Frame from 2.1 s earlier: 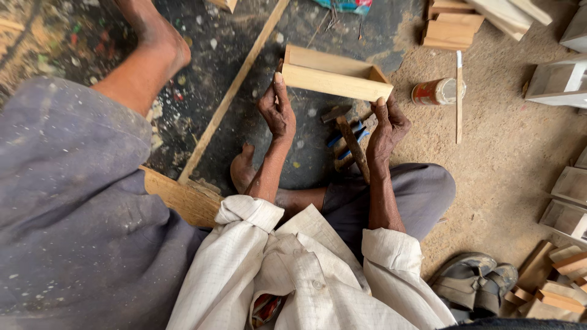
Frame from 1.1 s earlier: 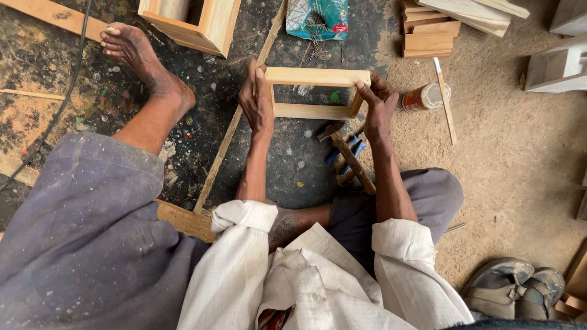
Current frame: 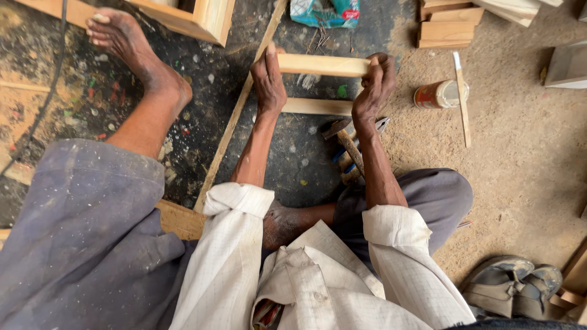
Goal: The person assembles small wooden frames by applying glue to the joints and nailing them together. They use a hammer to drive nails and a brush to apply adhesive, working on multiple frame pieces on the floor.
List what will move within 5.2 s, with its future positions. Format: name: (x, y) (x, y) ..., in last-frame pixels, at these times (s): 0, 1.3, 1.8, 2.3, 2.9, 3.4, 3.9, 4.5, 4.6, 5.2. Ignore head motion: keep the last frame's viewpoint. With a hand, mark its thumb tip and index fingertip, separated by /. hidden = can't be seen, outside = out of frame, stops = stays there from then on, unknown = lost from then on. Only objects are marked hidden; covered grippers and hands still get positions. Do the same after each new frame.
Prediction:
small rectangular wooden frame: (322, 79) (303, 78) (271, 93) (268, 106) (264, 104) (264, 103) (265, 103) (273, 100) stops
left hand: (269, 48)/(285, 58) (302, 46)/(297, 42) (306, 105)/(317, 78) (316, 111)/(318, 85) (307, 111)/(311, 85) (308, 111)/(312, 85) (309, 110)/(313, 83) (329, 106)/(326, 78) stops
right hand: (380, 61)/(369, 63) (327, 118)/(335, 108) (326, 107)/(340, 73) (310, 107)/(315, 85) (306, 106)/(312, 85) (307, 108)/(312, 85) (304, 107)/(314, 83) (321, 115)/(339, 85) (324, 105)/(336, 78) (326, 102)/(327, 87)

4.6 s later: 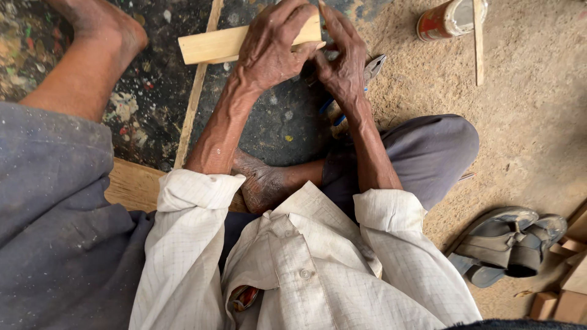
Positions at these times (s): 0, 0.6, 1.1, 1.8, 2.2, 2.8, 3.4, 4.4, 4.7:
small rectangular wooden frame: (249, 40) (251, 42) (246, 44) (238, 47) (235, 48) (233, 48) (239, 49) (249, 39) (248, 40)
hammer with wooden handle: (364, 128) (364, 128) (364, 128) (364, 128) (364, 128) (364, 128) (364, 128) (345, 84) (365, 61)
left hand: (317, 46)/(312, 8) (316, 46)/(314, 6) (312, 42)/(311, 8) (292, 51)/(293, 19) (290, 54)/(288, 20) (289, 58)/(287, 22) (303, 48)/(304, 19) (316, 43)/(312, 12) (314, 43)/(310, 11)
right hand: (309, 45)/(321, 8) (312, 41)/(312, 21) (305, 48)/(312, 13) (290, 49)/(292, 20) (289, 57)/(289, 27) (292, 54)/(292, 26) (308, 46)/(308, 25) (338, 104)/(357, 71) (355, 92)/(381, 64)

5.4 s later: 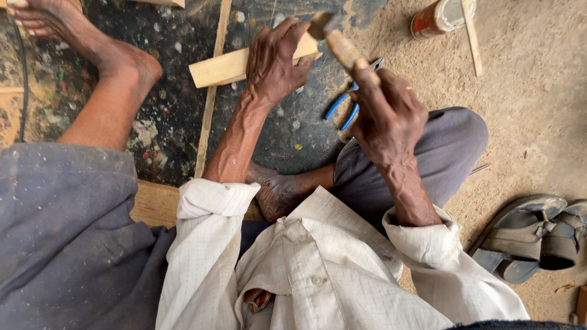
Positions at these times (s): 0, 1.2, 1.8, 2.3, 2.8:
hammer with wooden handle: (349, 57) (360, 62) (344, 60) (352, 55) (362, 55)
left hand: (310, 56)/(306, 22) (318, 55)/(311, 26) (320, 57)/(315, 28) stops
right hand: (360, 88)/(362, 68) (364, 84)/(369, 69) (363, 87)/(366, 68) (368, 89)/(366, 63) (371, 80)/(369, 62)

